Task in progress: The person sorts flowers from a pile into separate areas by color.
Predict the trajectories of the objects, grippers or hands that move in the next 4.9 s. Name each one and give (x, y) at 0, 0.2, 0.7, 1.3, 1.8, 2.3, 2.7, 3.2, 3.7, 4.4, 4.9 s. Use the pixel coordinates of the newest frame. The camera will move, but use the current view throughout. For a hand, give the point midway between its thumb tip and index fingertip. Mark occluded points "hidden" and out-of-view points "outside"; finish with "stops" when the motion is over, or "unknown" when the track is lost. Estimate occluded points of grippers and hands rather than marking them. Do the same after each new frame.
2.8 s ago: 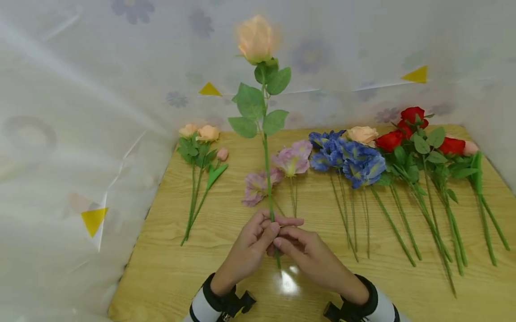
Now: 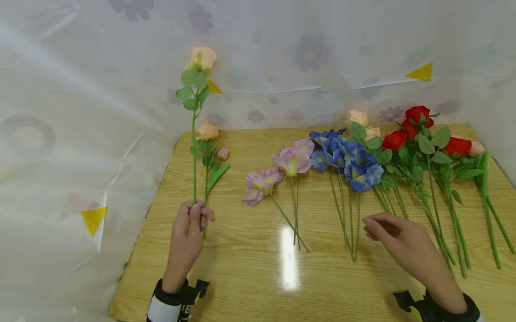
peach rose with leafy stem: (194, 118) (221, 108) (343, 119) (371, 108) (396, 140) (386, 163) (380, 162) (380, 162) (380, 162) hidden hidden
peach rose with a loose petal: (207, 167) (207, 167) (207, 167) (207, 167) (207, 167) (211, 166) (205, 162) (204, 116) (297, 109) (346, 133) (394, 125)
left hand: (205, 207) (238, 213) (304, 239) (259, 221) (208, 225) (204, 223) (199, 214) (211, 206) (267, 218) (320, 240) (241, 217)
right hand: (366, 220) (347, 213) (307, 220) (369, 201) (415, 209) (412, 222) (407, 225) (379, 215) (347, 214) (324, 223) (395, 199)

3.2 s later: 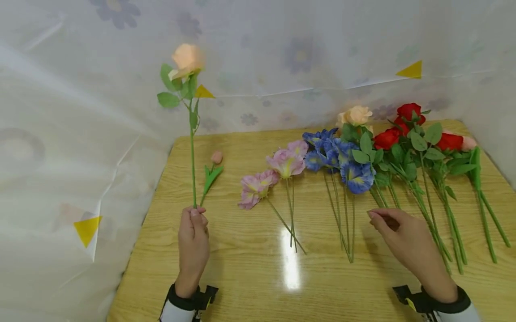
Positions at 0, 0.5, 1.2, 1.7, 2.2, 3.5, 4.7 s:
peach rose with a loose petal: (191, 121) (283, 112) (333, 133) (384, 124) (383, 159) (386, 165) (386, 165)
pink tulip: (205, 191) (205, 191) (205, 191) (205, 191) (205, 191) (223, 159) (498, 157)
left hand: (205, 211) (260, 221) (313, 241) (235, 221) (194, 233) (243, 218) (282, 230)
right hand: (373, 214) (340, 214) (317, 224) (388, 197) (399, 212) (346, 219) (494, 200)

